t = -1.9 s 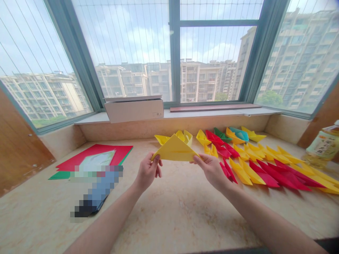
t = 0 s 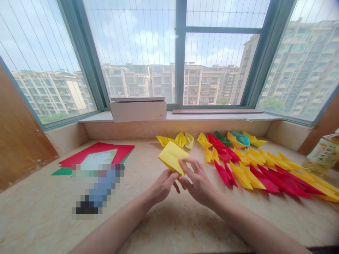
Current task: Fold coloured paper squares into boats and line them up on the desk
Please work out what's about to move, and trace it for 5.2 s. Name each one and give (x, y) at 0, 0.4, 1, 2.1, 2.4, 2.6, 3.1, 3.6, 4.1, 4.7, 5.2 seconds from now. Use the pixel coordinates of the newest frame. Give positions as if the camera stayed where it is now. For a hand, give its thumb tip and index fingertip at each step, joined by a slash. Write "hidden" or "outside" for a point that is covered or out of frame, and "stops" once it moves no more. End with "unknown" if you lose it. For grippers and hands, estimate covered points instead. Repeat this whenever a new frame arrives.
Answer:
yellow folded paper boat: (174, 157) (175, 154) (186, 172) (184, 172) (180, 163) (176, 155) (182, 157) (181, 155) (182, 161) (182, 164) (185, 168)
left hand: (181, 171)/(187, 178) (181, 169)/(181, 177) (184, 180)/(181, 192) (178, 170)/(172, 185) (172, 160)/(172, 165) (166, 155)/(169, 152) (169, 159)/(170, 155) (172, 164)/(174, 164) (179, 171)/(179, 160) (179, 173)/(180, 163) (177, 170)/(179, 164)
right hand: (180, 178)/(177, 162) (189, 167)/(184, 159) (190, 166)/(188, 173) (199, 159)/(196, 179) (195, 162)/(189, 166) (193, 165)/(187, 161) (193, 169)/(190, 151) (193, 168)/(187, 154) (192, 170)/(186, 158) (192, 168)/(187, 163) (193, 166)/(188, 165)

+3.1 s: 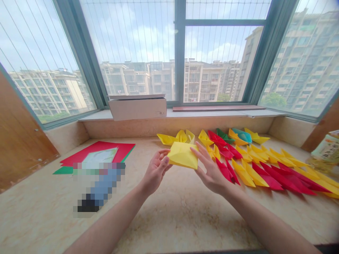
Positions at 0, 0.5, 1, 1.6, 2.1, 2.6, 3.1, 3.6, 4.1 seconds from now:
yellow folded paper boat: (183, 155) (181, 153) (183, 159) (183, 162) (186, 166) (185, 164) (183, 164) (184, 165) (182, 173)
left hand: (169, 158)/(170, 153) (172, 162)/(175, 162) (179, 169)/(179, 158) (180, 171)/(181, 161) (177, 168)/(180, 162) (174, 162)/(177, 158) (171, 158)/(173, 151) (173, 161)/(175, 154) (179, 166)/(176, 165)
right hand: (194, 167)/(191, 149) (194, 166)/(188, 152) (193, 167)/(187, 156) (193, 166)/(188, 161) (194, 164)/(189, 163) (194, 160)/(192, 153) (197, 159)/(195, 161) (197, 157)/(192, 153) (192, 165)/(185, 167)

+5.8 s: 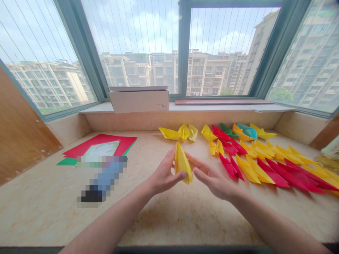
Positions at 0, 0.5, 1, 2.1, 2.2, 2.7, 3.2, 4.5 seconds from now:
yellow folded paper boat: (183, 164) (182, 160) (176, 158) (183, 162) (183, 161) (185, 160) (184, 169) (185, 166)
left hand: (188, 173)/(185, 151) (190, 171)/(191, 154) (186, 171)/(181, 146) (175, 162)/(182, 159) (175, 162)/(181, 158) (176, 163)/(180, 161) (172, 171)/(180, 170) (179, 169)/(180, 156)
right hand: (192, 171)/(182, 155) (184, 184)/(180, 159) (188, 178)/(178, 168) (194, 164)/(185, 163) (194, 164)/(186, 161) (195, 163)/(188, 161) (194, 172)/(190, 174) (192, 172)/(194, 173)

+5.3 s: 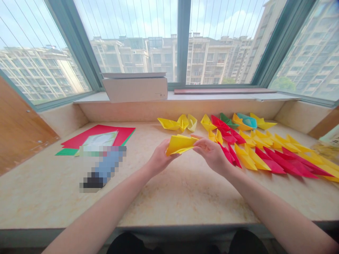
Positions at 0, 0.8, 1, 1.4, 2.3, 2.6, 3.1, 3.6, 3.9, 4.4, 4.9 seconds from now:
yellow folded paper boat: (181, 144) (183, 143) (182, 144) (182, 153) (185, 158) (186, 156) (189, 151) (191, 149) (187, 150) stops
left hand: (181, 152)/(181, 144) (180, 148)/(172, 133) (182, 149)/(174, 135) (186, 153)/(186, 157) (186, 153)/(192, 163) (185, 151)/(189, 159) (186, 153)/(188, 163) (188, 156)/(182, 140) (189, 161)/(184, 140) (191, 157)/(187, 143) (183, 151)/(182, 136)
right hand: (193, 148)/(193, 146) (198, 141)/(200, 133) (196, 143)/(193, 142) (193, 149)/(192, 150) (198, 149)/(198, 170) (200, 149)/(199, 169) (202, 145)/(201, 163) (198, 143)/(201, 161) (188, 154)/(194, 164) (188, 155)/(190, 147) (193, 150)/(187, 140)

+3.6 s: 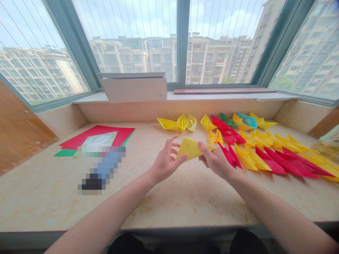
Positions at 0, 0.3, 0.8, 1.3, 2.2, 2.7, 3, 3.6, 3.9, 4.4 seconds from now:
yellow folded paper boat: (191, 150) (187, 151) (187, 152) (186, 150) (185, 149) (185, 153) (185, 153) (189, 157) (191, 156) (191, 150)
left hand: (188, 157)/(182, 140) (189, 161)/(184, 140) (191, 158)/(187, 144) (183, 152)/(182, 137) (185, 159)/(190, 145) (191, 162)/(190, 156) (191, 161)/(190, 160) (192, 165)/(190, 168) (192, 163)/(189, 170) (188, 156)/(187, 166)
right hand: (198, 143)/(201, 162) (188, 155)/(194, 165) (188, 155)/(190, 148) (193, 150)/(187, 141) (189, 156)/(191, 135) (190, 154)/(189, 155) (190, 153)/(191, 159) (192, 149)/(192, 156) (195, 146)/(192, 157) (197, 145)/(189, 149)

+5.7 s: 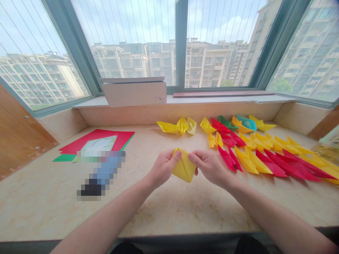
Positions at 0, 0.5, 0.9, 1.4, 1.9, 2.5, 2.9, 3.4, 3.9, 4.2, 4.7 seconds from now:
yellow folded paper boat: (184, 165) (186, 162) (189, 168) (192, 171) (193, 166) (199, 156) (195, 159) (193, 155) (183, 147) stops
left hand: (183, 152)/(187, 159) (181, 152)/(181, 144) (189, 164)/(189, 159) (191, 165)/(188, 159) (187, 161)/(183, 156) (187, 162)/(179, 158) (202, 179)/(184, 158) (196, 172)/(178, 155) (187, 162)/(172, 151) (187, 163)/(172, 151) (186, 166)/(172, 153)
right hand: (189, 155)/(188, 165) (190, 159)/(188, 159) (188, 159)/(193, 165) (192, 154)/(195, 164) (197, 149)/(195, 156) (222, 138)/(213, 145) (222, 142)/(211, 146) (218, 141)/(211, 137) (194, 162)/(190, 153) (196, 158)/(190, 156) (196, 162)/(185, 163)

